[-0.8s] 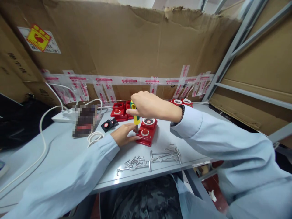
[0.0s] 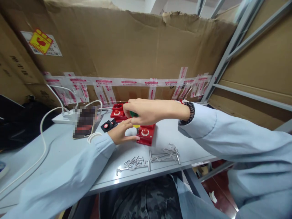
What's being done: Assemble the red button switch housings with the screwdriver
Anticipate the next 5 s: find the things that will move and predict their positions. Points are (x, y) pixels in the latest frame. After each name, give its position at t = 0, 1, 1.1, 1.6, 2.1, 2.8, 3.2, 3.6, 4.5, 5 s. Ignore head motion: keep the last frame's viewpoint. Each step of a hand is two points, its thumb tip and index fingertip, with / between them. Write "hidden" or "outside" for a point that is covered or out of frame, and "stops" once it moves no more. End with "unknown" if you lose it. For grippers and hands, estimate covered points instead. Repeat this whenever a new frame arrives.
green and yellow screwdriver: (135, 119) (140, 115) (140, 112) (139, 112) (141, 114) (138, 113) (140, 113) (142, 113) (143, 113) (169, 96)
left hand: (139, 136)/(140, 128) (143, 124)/(142, 120) (144, 124)/(139, 118) (143, 124)/(140, 116) (144, 125)/(139, 125) (141, 125)/(141, 120) (141, 126)/(140, 123) (141, 125)/(140, 121) (140, 133)/(138, 134) (142, 156)/(139, 155)
right hand: (133, 120)/(133, 118) (139, 116)/(134, 109) (136, 114)/(135, 108) (137, 116)/(131, 107) (137, 117)/(131, 105) (139, 121)/(139, 105) (138, 119)/(134, 105) (139, 117)/(137, 100) (139, 116)/(138, 101) (164, 93)/(166, 81)

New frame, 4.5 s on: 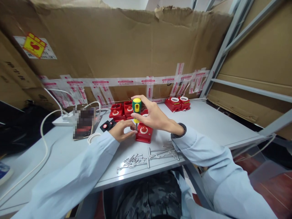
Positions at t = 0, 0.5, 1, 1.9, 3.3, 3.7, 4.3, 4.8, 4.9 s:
green and yellow screwdriver: (137, 111) (159, 92) (154, 112) (155, 113) (143, 113) (144, 112) (141, 112) (143, 114) (144, 114)
red switch housing cover: (145, 130) (145, 130) (145, 130) (145, 130) (137, 129) (136, 132) stops
red base plate with switch: (144, 137) (144, 137) (144, 137) (144, 137) (138, 140) (138, 141) stops
white plastic ring: (145, 117) (145, 117) (145, 117) (145, 117) (135, 121) (134, 124) (134, 124) hidden hidden
black button insert with red center: hidden (146, 119) (146, 119) (146, 119) (135, 121) hidden hidden hidden hidden
left hand: (137, 132)/(135, 132) (139, 153)/(136, 152) (142, 136)/(146, 126) (144, 134)/(150, 127) (144, 127)/(146, 114) (147, 111)/(146, 102) (137, 117)/(145, 109) (147, 129)/(148, 129) (147, 129)/(148, 129)
right hand: (133, 114)/(131, 99) (153, 90)/(156, 79) (149, 115)/(151, 103) (149, 115)/(155, 104) (139, 118)/(137, 103) (139, 117)/(138, 97) (138, 117)/(135, 99) (139, 115)/(139, 107) (138, 113)/(141, 108)

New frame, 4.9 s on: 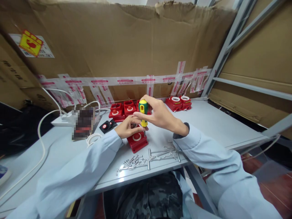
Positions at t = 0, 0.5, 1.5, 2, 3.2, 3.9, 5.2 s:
right hand: (137, 114)/(140, 107) (140, 121)/(131, 114) (134, 109)/(144, 108) (135, 113)/(136, 113) (135, 112)/(138, 111) (135, 112)/(137, 114) (135, 111)/(133, 110)

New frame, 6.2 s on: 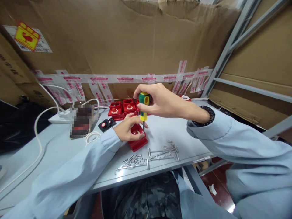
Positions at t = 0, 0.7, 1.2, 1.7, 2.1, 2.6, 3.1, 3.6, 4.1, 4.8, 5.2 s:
green and yellow screwdriver: (144, 108) (162, 91) (159, 106) (146, 123) (145, 124) (161, 107) (160, 108) (159, 108) (158, 109) (163, 115) (167, 111)
red switch housing cover: (136, 133) (135, 130) (135, 130) (134, 130) (135, 124) (149, 107) (149, 108) (148, 109) (148, 110) (145, 117) (151, 118)
red base plate with switch: (138, 143) (136, 136) stops
white plastic ring: hidden (130, 123) (130, 123) (129, 123) (130, 116) (145, 103) (145, 104) (145, 106) (144, 106) (135, 118) (144, 119)
black button insert with red center: hidden (130, 123) (130, 123) (130, 123) (130, 124) (130, 125) (105, 123) (99, 119) (102, 126) stops
left hand: (144, 135)/(146, 128) (139, 154)/(135, 153) (136, 134)/(137, 119) (132, 128)/(133, 115) (134, 123)/(132, 108) (135, 129)/(133, 123) (112, 127)/(114, 123) (105, 123)/(106, 117) (105, 118)/(104, 119) (138, 122)/(141, 107) (145, 128)/(146, 111)
right hand: (142, 104)/(136, 101) (160, 79)/(160, 72) (155, 102)/(155, 96) (136, 139)/(137, 116) (136, 138)/(135, 114) (151, 112)/(152, 99) (151, 112)/(153, 101) (151, 113)/(152, 102) (150, 113)/(151, 104) (150, 123)/(147, 108) (151, 116)/(154, 105)

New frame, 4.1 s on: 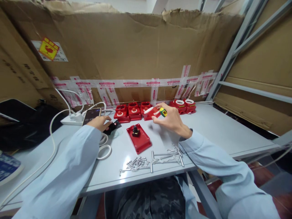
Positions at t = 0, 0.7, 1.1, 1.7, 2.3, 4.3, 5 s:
green and yellow screwdriver: (162, 113) (166, 119) (170, 116) (162, 122) hidden (154, 127) (158, 121)
red switch housing cover: (152, 114) (149, 120) (155, 122) (151, 119) (141, 128) (140, 129) (147, 121)
white plastic ring: (148, 110) (140, 121) (148, 122) (141, 123) (136, 123) (134, 125) (138, 120)
left hand: (112, 121)/(110, 122) (143, 126)/(146, 111) (149, 131)/(150, 115) (141, 130)/(144, 111) (136, 113)/(141, 119) (132, 118)/(137, 122) (139, 125)/(138, 113)
right hand: (153, 117)/(155, 108) (154, 127)/(151, 112) (154, 120)/(158, 109) (148, 135)/(145, 115) (147, 129)/(142, 117) (145, 132)/(140, 117) (146, 133)/(146, 110)

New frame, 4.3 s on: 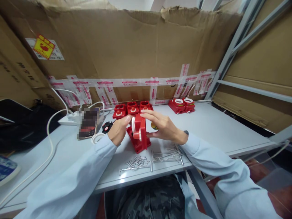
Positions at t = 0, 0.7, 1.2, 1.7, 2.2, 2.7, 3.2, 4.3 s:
green and yellow screwdriver: (154, 126) (157, 121) (159, 117) (158, 119) (155, 124) (153, 129) (149, 135) (166, 119)
red switch housing cover: (139, 129) (146, 121) (149, 119) (147, 121) (146, 118) (137, 132) (137, 134) (162, 118)
red base plate with switch: (141, 143) (141, 143) (141, 143) (141, 143) (141, 143) (141, 143) (140, 145) (163, 125)
white plastic ring: (133, 124) (137, 119) (112, 128) (92, 143) hidden hidden hidden hidden
left hand: (131, 118)/(136, 121) (138, 125)/(138, 112) (115, 134)/(119, 122) (92, 149)/(98, 138) (144, 133)/(147, 106) (125, 137)/(140, 124) (128, 135)/(133, 124) (133, 133)/(137, 124)
right hand: (145, 131)/(140, 116) (145, 133)/(145, 110) (148, 127)/(149, 107) (147, 130)/(146, 109) (143, 135)/(141, 119) (145, 142)/(140, 125) (143, 144)/(142, 136) (167, 124)/(161, 121)

